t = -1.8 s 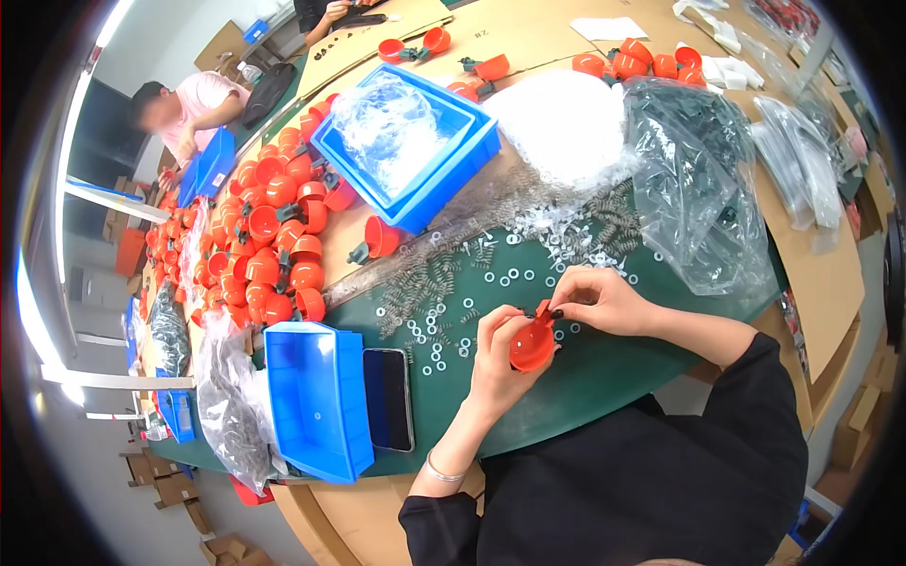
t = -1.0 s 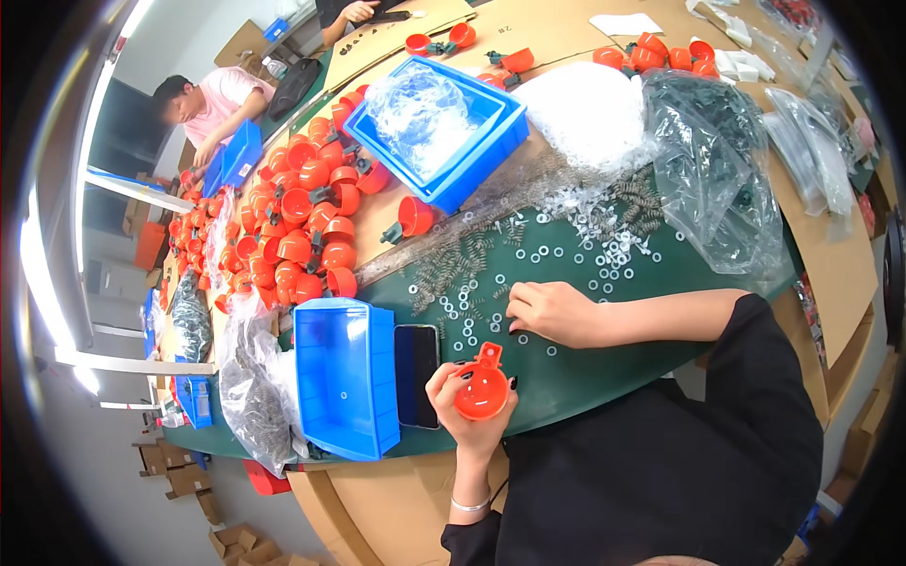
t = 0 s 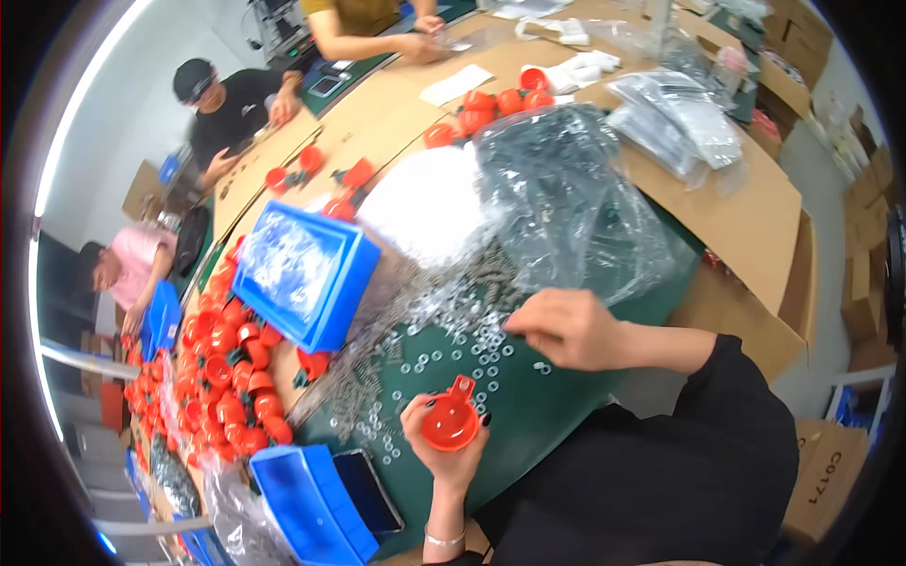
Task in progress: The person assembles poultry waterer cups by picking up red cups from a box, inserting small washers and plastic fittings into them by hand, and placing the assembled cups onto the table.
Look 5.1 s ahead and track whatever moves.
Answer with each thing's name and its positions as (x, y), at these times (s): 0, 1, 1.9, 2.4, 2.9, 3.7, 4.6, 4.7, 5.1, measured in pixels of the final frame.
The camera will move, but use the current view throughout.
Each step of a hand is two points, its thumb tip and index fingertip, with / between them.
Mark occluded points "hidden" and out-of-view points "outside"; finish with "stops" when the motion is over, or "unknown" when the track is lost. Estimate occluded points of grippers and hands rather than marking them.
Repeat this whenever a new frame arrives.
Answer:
red plastic waterer cup: (449, 422) (478, 425) (488, 439) (483, 436) (418, 427) hidden hidden hidden hidden
clear bag of dark green fittings: (569, 201) (566, 202) (549, 207) stops
dark green plastic fitting: hidden hidden (512, 404) (506, 407) (449, 407) hidden hidden hidden hidden
left hand: (482, 421)/(430, 408) (508, 422)/(462, 404) (519, 445)/(471, 408) (513, 441)/(469, 408) (448, 426)/(409, 408) (178, 431)/(173, 396) outside outside outside
right hand: (527, 334)/(515, 325) (600, 238)/(606, 226) (533, 410)/(506, 398) (524, 407)/(496, 400) (465, 411)/(442, 408) (472, 428)/(446, 424) unknown

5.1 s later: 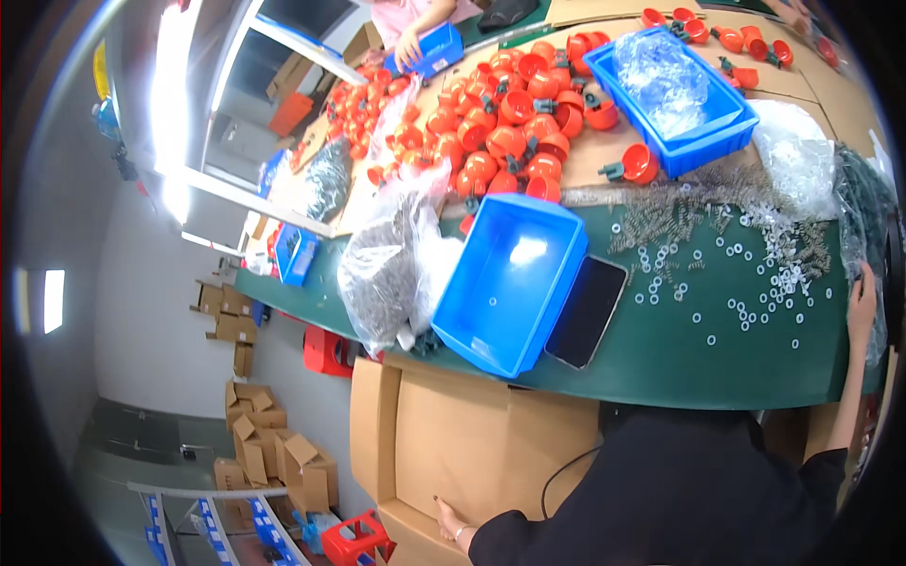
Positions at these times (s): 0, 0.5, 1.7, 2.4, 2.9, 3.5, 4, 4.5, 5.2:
flat brown cardboard sheet: (450, 446) (399, 466) hidden hidden hidden hidden hidden hidden hidden
left hand: (433, 498)/(448, 514) (401, 522)/(383, 526) unknown

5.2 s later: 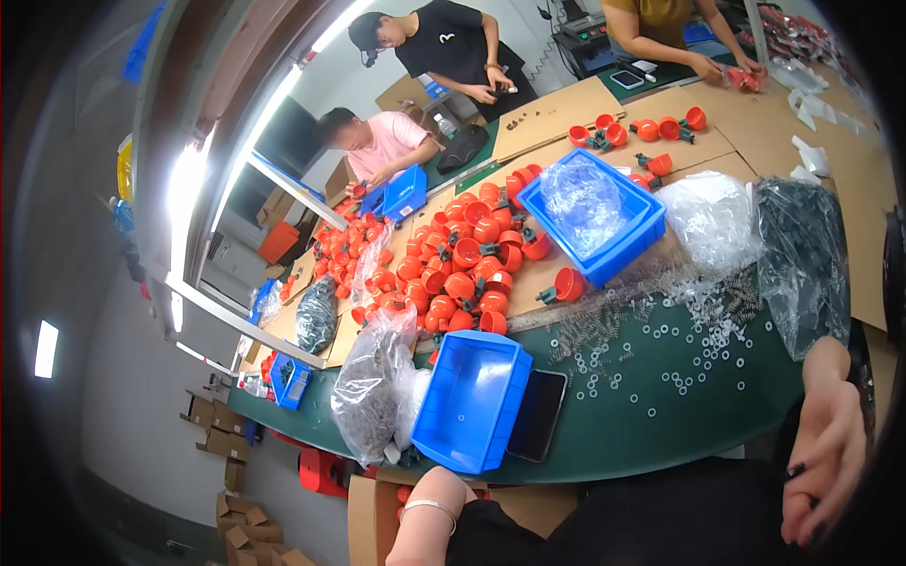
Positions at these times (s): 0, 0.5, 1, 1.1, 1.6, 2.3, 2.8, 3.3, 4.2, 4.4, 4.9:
red plastic waterer cup: hidden hidden (437, 564) (457, 554) (389, 551) (641, 383) stops

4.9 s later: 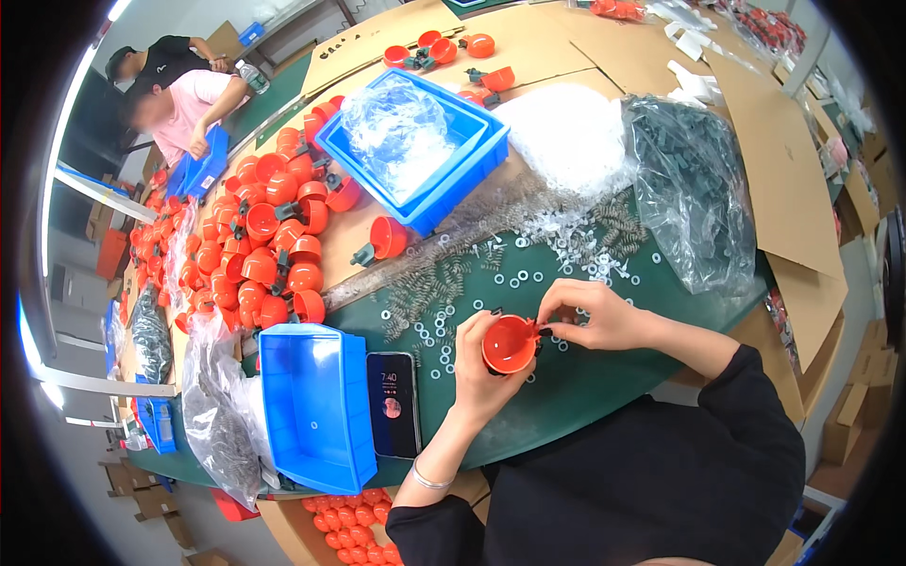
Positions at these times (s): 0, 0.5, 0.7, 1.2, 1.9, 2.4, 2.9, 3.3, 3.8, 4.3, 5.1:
red plastic waterer cup: (510, 345) (489, 337) (482, 335) (483, 331) (494, 338) (527, 370) (522, 374) (519, 367) (521, 368) (521, 359) (533, 370)
dark green plastic fitting: hidden hidden hidden hidden hidden hidden hidden hidden hidden (645, 314) (563, 348)
left hand: (526, 357)/(496, 317) (505, 336)/(472, 311) (504, 339)/(465, 312) (505, 337)/(471, 308) (514, 344)/(476, 310) (547, 379)/(514, 337) (543, 385)/(514, 346) (536, 385)/(513, 342) (538, 386)/(514, 343) (540, 373)/(510, 329) (554, 377)/(525, 339)
right hand: (553, 330)/(538, 316) (517, 308)/(504, 304) (494, 278)/(493, 266) (518, 269)/(513, 257) (533, 324)/(524, 314) (473, 272)/(456, 239) (664, 235)/(671, 236) (696, 209)/(706, 168) (667, 232)/(671, 207) (655, 322)/(647, 286) (574, 354)/(559, 330)

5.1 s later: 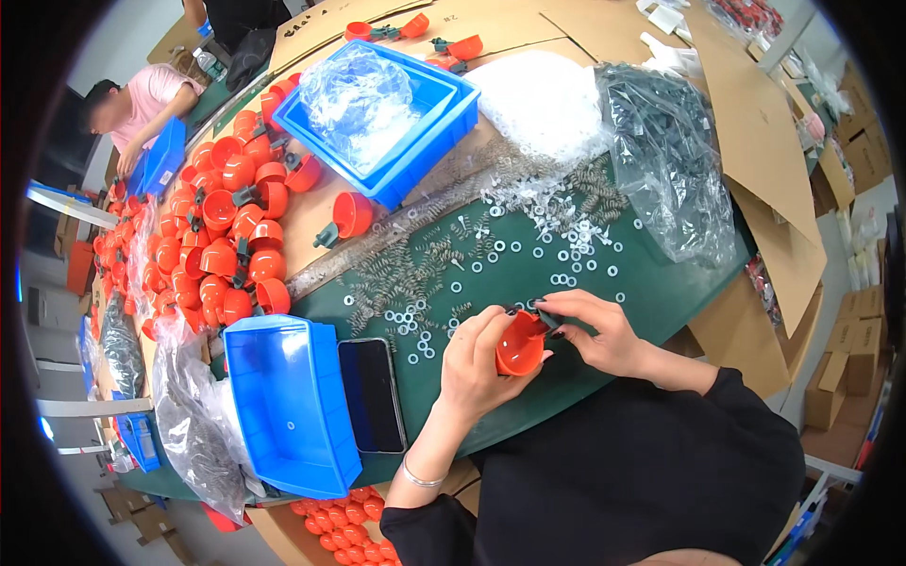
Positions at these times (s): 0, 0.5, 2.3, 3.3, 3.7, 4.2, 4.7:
red plastic waterer cup: (520, 347) (470, 317) hidden hidden hidden hidden hidden
clear bag of dark green fittings: (665, 158) (665, 158) (639, 146) (597, 157) (597, 163) (627, 160) (640, 168)
dark green plastic fitting: (549, 321) (509, 300) hidden hidden hidden hidden hidden
left hand: (541, 353)/(510, 314) (506, 328)/(452, 287) (629, 36)/(630, 35) (622, 67)/(582, 53) (631, 79)/(625, 82) (702, 23)/(709, 33) (756, 59)/(760, 60)
right hand: (560, 327)/(545, 302) (521, 323)/(509, 305) (666, 228)/(672, 209) (645, 235)/(657, 191) (642, 235)/(656, 190) (631, 247)/(654, 194) (630, 243)/(648, 194)

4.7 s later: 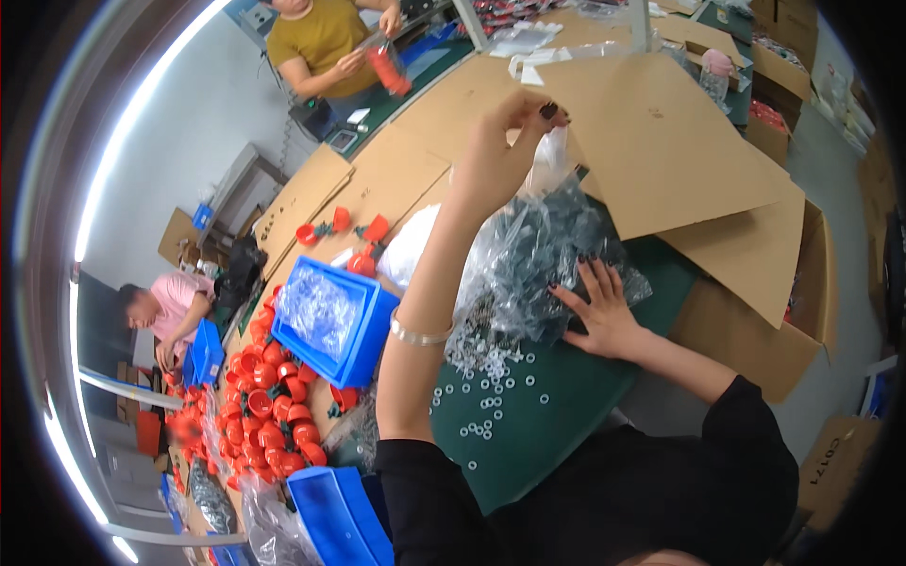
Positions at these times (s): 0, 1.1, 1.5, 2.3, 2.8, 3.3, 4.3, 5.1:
red plastic waterer cup: hidden hidden hidden outside (450, 457) (445, 445) (432, 435) (444, 439)
clear bag of dark green fittings: (549, 262) (563, 241) stops
left hand: (544, 120)/(554, 111) outside outside outside (465, 474)/(433, 429) (484, 451)/(428, 428) (458, 437)/(413, 432) (466, 441)/(423, 436)
right hand: (567, 334)/(553, 292) (478, 432)/(441, 418) (491, 414)/(447, 402) (480, 408)/(454, 399) (456, 404)/(453, 395) (430, 372)/(427, 368) (462, 407)/(457, 398) (465, 413)/(465, 410)

